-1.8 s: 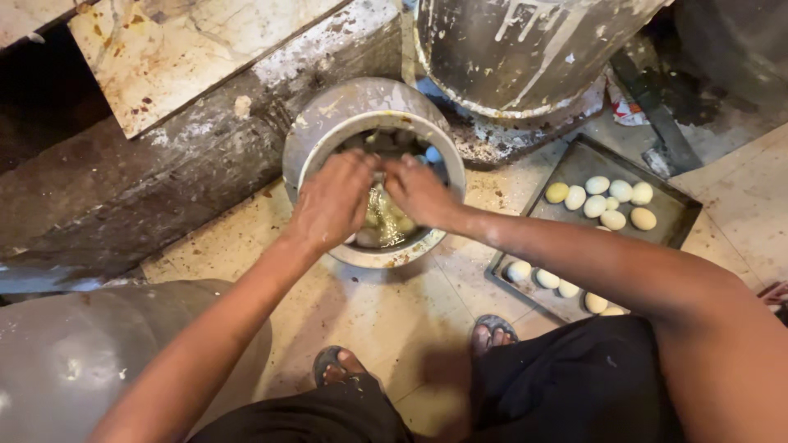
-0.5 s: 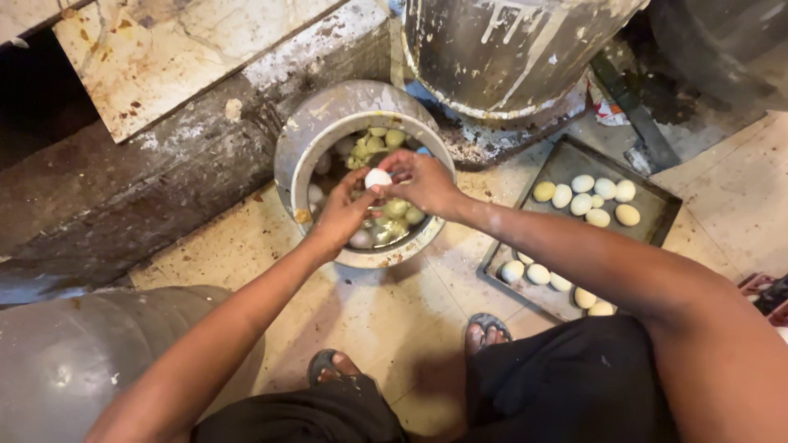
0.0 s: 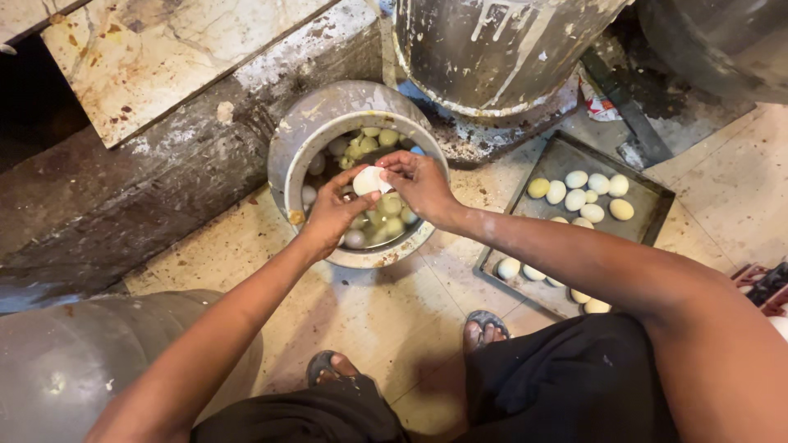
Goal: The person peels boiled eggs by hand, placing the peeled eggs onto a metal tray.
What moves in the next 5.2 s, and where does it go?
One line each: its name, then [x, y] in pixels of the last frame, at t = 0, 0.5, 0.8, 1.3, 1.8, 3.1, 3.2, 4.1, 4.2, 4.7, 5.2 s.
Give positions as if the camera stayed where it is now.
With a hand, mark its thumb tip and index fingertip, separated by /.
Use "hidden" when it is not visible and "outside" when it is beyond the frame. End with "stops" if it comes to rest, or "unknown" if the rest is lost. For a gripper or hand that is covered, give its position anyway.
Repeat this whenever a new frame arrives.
white boiled egg: hidden hidden hidden hidden hidden hidden hidden hidden hidden [348, 185] [357, 168]
left hand: [378, 197]/[369, 166] [354, 178]/[357, 164] [343, 169]/[352, 164] [376, 178]/[355, 144] [369, 171]/[350, 146] [355, 218]/[362, 201] [360, 225]/[361, 200] [325, 194]/[335, 176] [325, 197]/[336, 175] [324, 187]/[334, 158] [350, 178]/[345, 149]
right hand: [381, 174]/[377, 167] [372, 187]/[367, 159] [383, 166]/[376, 152] [383, 232]/[377, 218] [380, 212]/[379, 212] [427, 161]/[429, 156] [401, 173]/[396, 168] [344, 240]/[335, 238] [349, 227]/[355, 219] [358, 206]/[343, 171] [371, 160]/[361, 153]

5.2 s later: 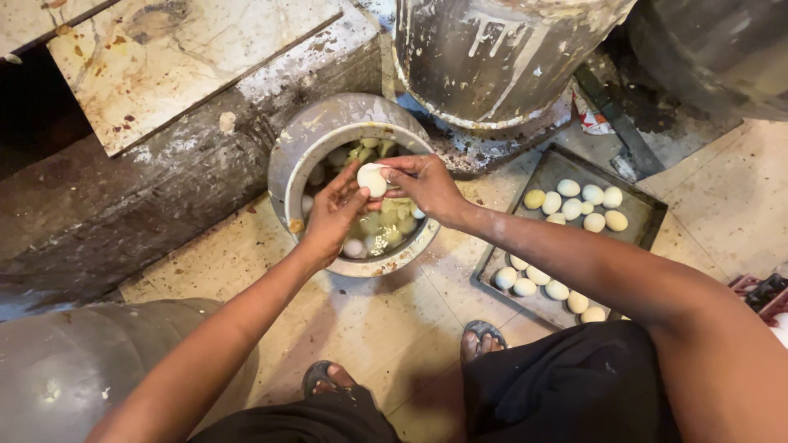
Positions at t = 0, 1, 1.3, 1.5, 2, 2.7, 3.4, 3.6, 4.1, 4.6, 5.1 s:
white boiled egg: [372, 180] [363, 178] [347, 183] [372, 184] [370, 191] [367, 201] [500, 163] [508, 175] [529, 204] [550, 233] [550, 233]
left hand: [366, 190]/[359, 161] [364, 182]/[362, 161] [348, 177]/[341, 169] [363, 173]/[369, 171] [355, 195]/[356, 176] [345, 181]/[359, 158] [375, 195]/[376, 160] [367, 213]/[377, 186] [349, 183]/[367, 170] [324, 214]/[343, 191] [339, 212]/[351, 178]
right hand: [385, 172]/[375, 166] [391, 171]/[382, 163] [393, 189]/[384, 168] [374, 203]/[366, 160] [382, 228]/[368, 206] [359, 199]/[354, 193] [496, 195]/[485, 182] [568, 232]/[559, 218] [417, 198]/[414, 190] [320, 232]/[305, 225] [355, 232]/[347, 229]

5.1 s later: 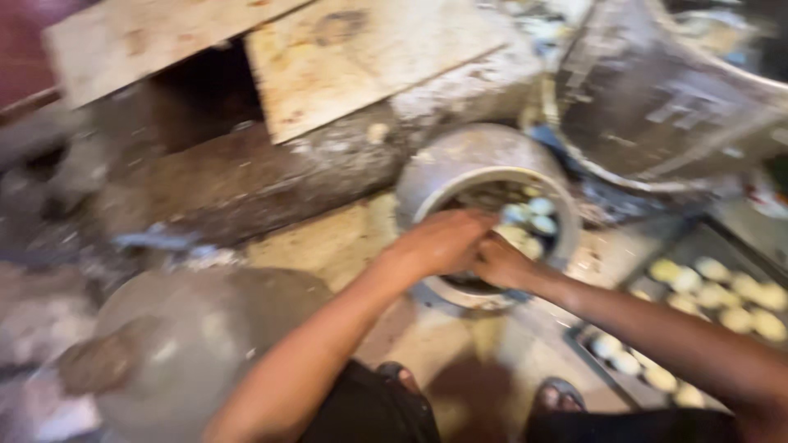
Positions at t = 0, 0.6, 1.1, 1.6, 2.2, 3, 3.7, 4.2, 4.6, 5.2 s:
white boiled egg: hidden hidden hidden [505, 234] [502, 226] [500, 228] [499, 224] [499, 218] [495, 222] [496, 231]
left hand: [473, 252]/[494, 221] [485, 250]/[502, 223] [476, 256]/[477, 240] [501, 247]/[509, 220] [501, 235]/[501, 205] [505, 248]/[507, 208] [500, 241]/[502, 212] [501, 233]/[505, 203] [489, 212]/[497, 202] [501, 219]/[502, 209]
right hand: [468, 264]/[459, 257] [479, 269]/[477, 266] [489, 281]/[478, 266] [525, 231]/[515, 223] [527, 223]/[519, 207] [520, 221]/[515, 216] [518, 231]/[514, 206] [526, 225]/[522, 205] [527, 233]/[526, 208] [511, 240]/[508, 219]

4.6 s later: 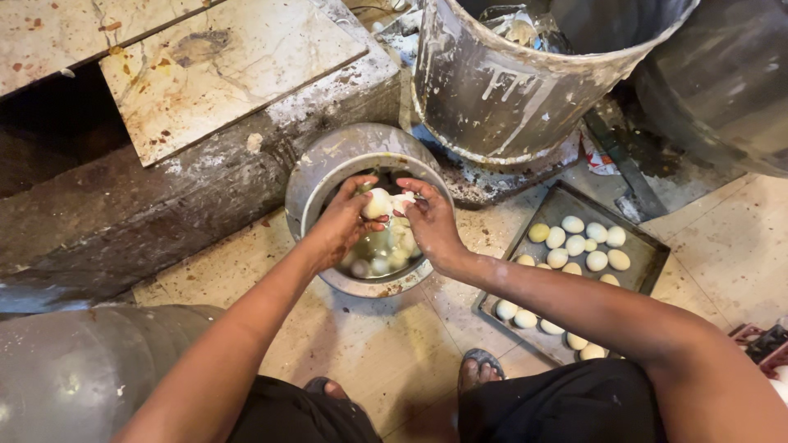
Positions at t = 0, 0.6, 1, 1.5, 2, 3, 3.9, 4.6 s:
white boiled egg: [376, 204] [380, 213] [376, 218] [372, 215] [376, 211] [380, 242] hidden hidden
left hand: [369, 196]/[376, 187] [383, 201]/[385, 194] [369, 198]/[379, 199] [362, 200]/[365, 197] [368, 189]/[374, 201] [363, 219]/[384, 197] [386, 230]/[405, 195] [381, 211]/[412, 187]
right hand: [404, 207]/[399, 186] [391, 216]/[385, 198] [397, 215]/[388, 202] [385, 238]/[376, 205] [383, 216]/[375, 193] [381, 257]/[369, 239] [559, 255]/[559, 245] [411, 243]/[403, 237]

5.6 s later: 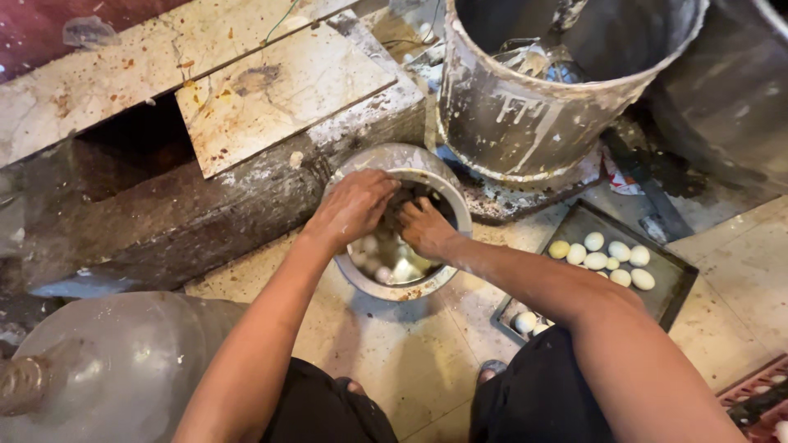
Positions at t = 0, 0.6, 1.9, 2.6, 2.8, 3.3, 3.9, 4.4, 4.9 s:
brown boiled potato: hidden hidden [394, 212] [386, 199] [382, 194] [388, 191] [391, 183] stops
left hand: [388, 200]/[397, 185] [364, 199]/[370, 184] [394, 211]/[389, 199] [372, 197]/[380, 177] [372, 199]/[375, 182] [388, 199]/[382, 183] [389, 189]/[385, 177] [380, 183]/[381, 173] [377, 189]/[381, 160]
right hand: [405, 241]/[401, 229] [369, 217]/[367, 202] [407, 219]/[409, 205] [425, 207]/[418, 201] [409, 211]/[408, 195] [414, 200]/[415, 187] [410, 192]/[413, 177] [425, 181]/[427, 165] [410, 194]/[416, 175]

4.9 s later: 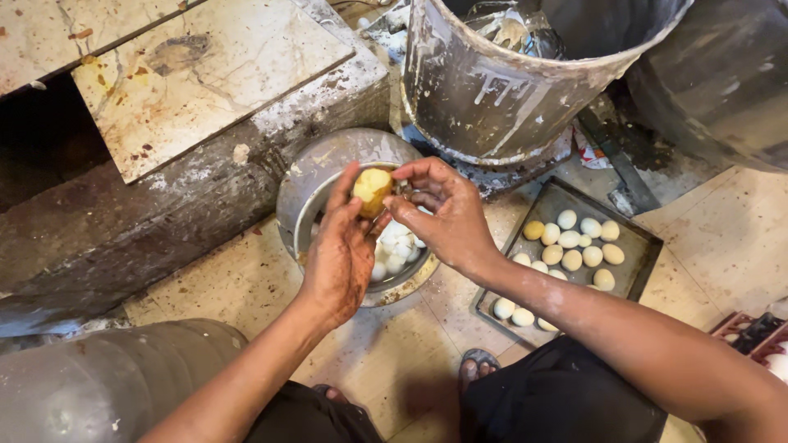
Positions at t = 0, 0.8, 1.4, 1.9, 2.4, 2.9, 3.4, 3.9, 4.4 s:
brown boiled potato: [372, 191] [370, 205] [347, 216] [358, 218] [348, 245] [353, 224] [360, 229] stops
left hand: [355, 202]/[355, 165] [341, 197]/[371, 180] [315, 188]/[352, 198] [336, 198]/[365, 199] [309, 189]/[364, 204] [326, 186]/[352, 206] [346, 193]/[361, 214] stops
right hand: [392, 205]/[398, 182] [406, 195]/[404, 174] [395, 205]/[385, 192] [382, 220]/[379, 206] [398, 202]/[393, 203] [381, 215]/[374, 205] [376, 232]/[373, 220] [389, 215]/[384, 205] [378, 232]/[372, 224]

